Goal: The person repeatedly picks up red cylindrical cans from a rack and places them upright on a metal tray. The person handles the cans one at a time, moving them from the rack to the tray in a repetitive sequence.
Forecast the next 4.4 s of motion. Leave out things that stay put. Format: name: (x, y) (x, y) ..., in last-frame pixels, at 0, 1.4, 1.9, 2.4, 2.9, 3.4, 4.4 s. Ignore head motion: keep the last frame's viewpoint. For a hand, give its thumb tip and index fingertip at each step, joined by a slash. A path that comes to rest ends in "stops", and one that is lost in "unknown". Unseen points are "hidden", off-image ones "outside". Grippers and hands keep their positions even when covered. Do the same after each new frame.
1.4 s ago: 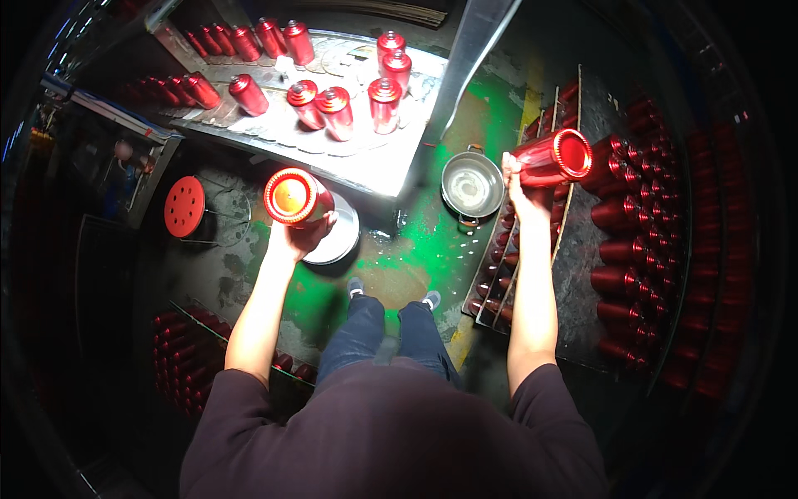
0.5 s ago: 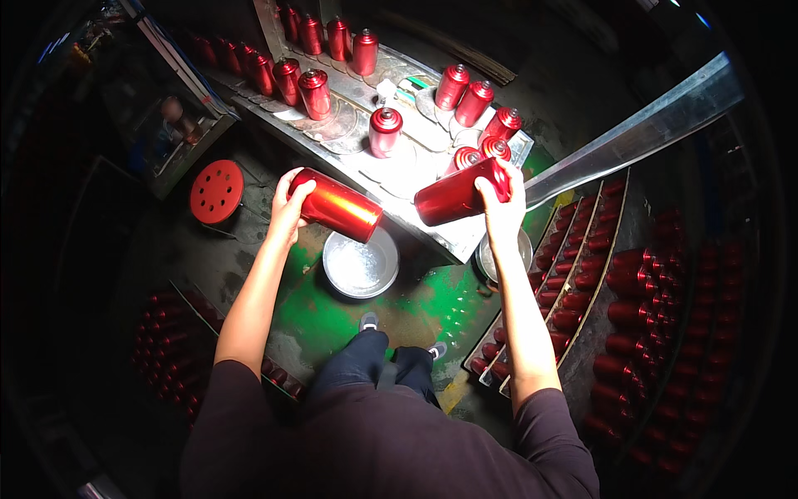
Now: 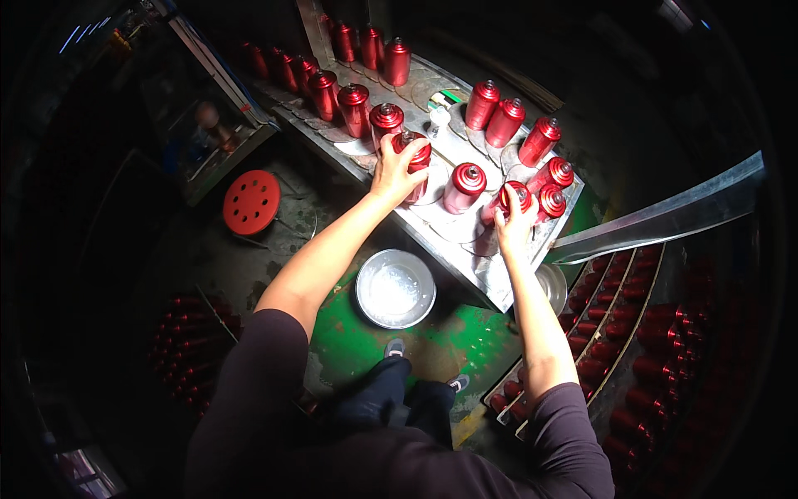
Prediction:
red metal can: (411, 165) (583, 301) (583, 301) (583, 301) (583, 301) (583, 301) hidden
red metal can: (506, 203) (530, 145) (530, 145) (530, 145) (530, 145) (530, 145) hidden
left hand: (427, 174)/(424, 142) (543, 402)/(547, 376) (485, 400)/(497, 381) (433, 400)/(449, 388) (399, 390)/(413, 376) (429, 404)/(435, 394) (503, 418)/(519, 407)
right hand: (498, 212)/(511, 186) (595, 381)/(609, 367) (588, 382)/(602, 362) (551, 399)/(574, 381) (545, 411)/(568, 395) (550, 423)/(566, 410) (597, 442)/(617, 444)

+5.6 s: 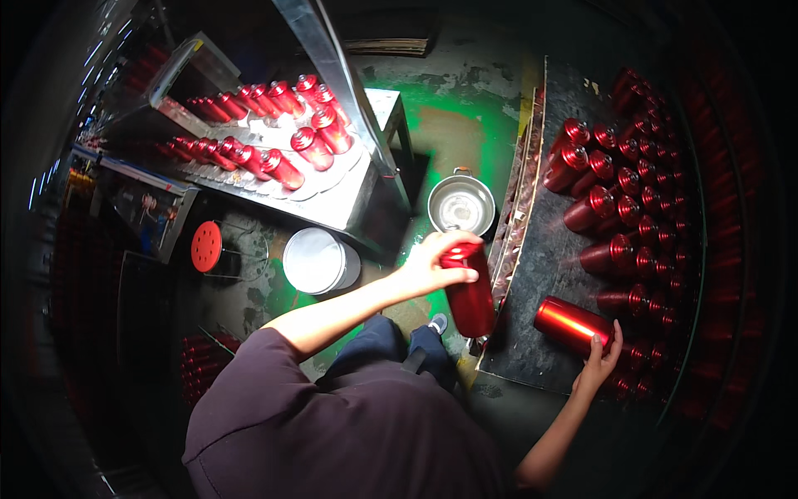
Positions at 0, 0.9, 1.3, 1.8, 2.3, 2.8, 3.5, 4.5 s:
red metal can: (468, 288) (221, 231) (228, 227) (230, 229) (217, 266) (185, 255) (180, 160) (228, 146)
red metal can: (574, 326) (505, 107) (501, 111) (394, 155) (309, 187) (302, 204) (180, 163) (246, 142)
left hand: (471, 281)/(476, 243) (219, 229)/(242, 218) (219, 229)/(240, 221) (202, 236)/(222, 226) (187, 274)/(200, 264) (162, 258)/(160, 258) (181, 162)/(172, 149) (227, 157)/(226, 138)
right hand: (597, 334)/(615, 319) (485, 112)/(457, 103) (474, 118)/(449, 106) (395, 142)/(390, 144) (305, 158)/(320, 143) (295, 187)/(304, 159) (175, 167)/(170, 149) (236, 146)/(236, 131)

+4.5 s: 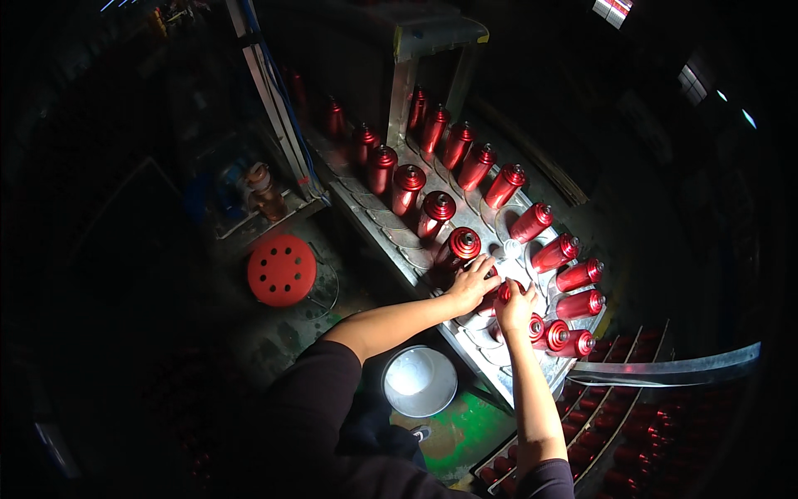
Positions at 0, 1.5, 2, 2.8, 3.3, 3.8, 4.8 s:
red metal can: hidden (602, 397) (595, 407) (385, 388) (378, 366) (392, 364) (440, 244)
red metal can: hidden (610, 467) (608, 474) (620, 419) (635, 413) (610, 427) (514, 330)
left hand: (479, 298)/(498, 279) (621, 433)/(639, 425) (620, 436)/(634, 431) (484, 436)/(497, 428) (472, 433)/(496, 429) (445, 430)/(452, 415) (475, 291)/(489, 267)
right hand: (501, 299)/(509, 278) (609, 461)/(623, 459) (610, 473)/(622, 471) (616, 423)/(608, 414) (630, 416)/(621, 404) (631, 433)/(624, 421) (499, 331)/(518, 307)

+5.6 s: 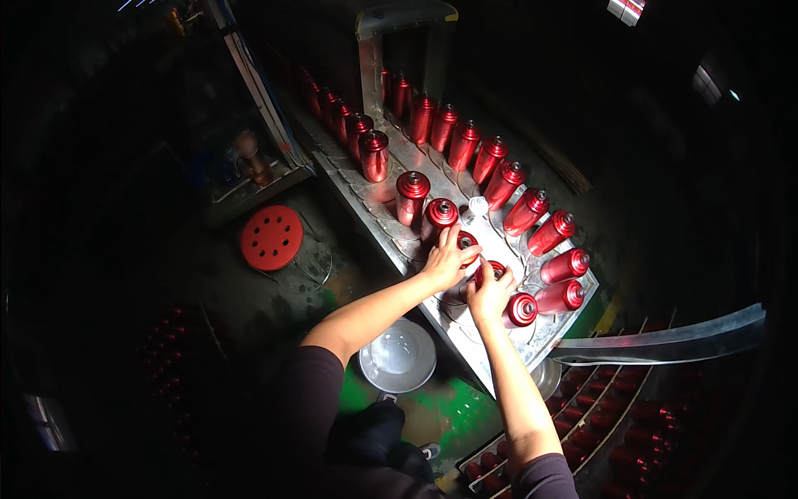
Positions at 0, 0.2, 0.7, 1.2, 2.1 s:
red metal can: (459, 253) (461, 262) (471, 276) stops
red metal can: (487, 279) (496, 299) (560, 347) stops
left hand: (461, 270)/(480, 248) (463, 298)/(481, 272) (343, 481)/(343, 482) (378, 498)/(385, 492) outside/(284, 489)
right hand: (473, 286)/(486, 259) (484, 319)/(501, 292) (463, 478)/(468, 466) (500, 471)/(507, 458) (338, 472)/(340, 455)

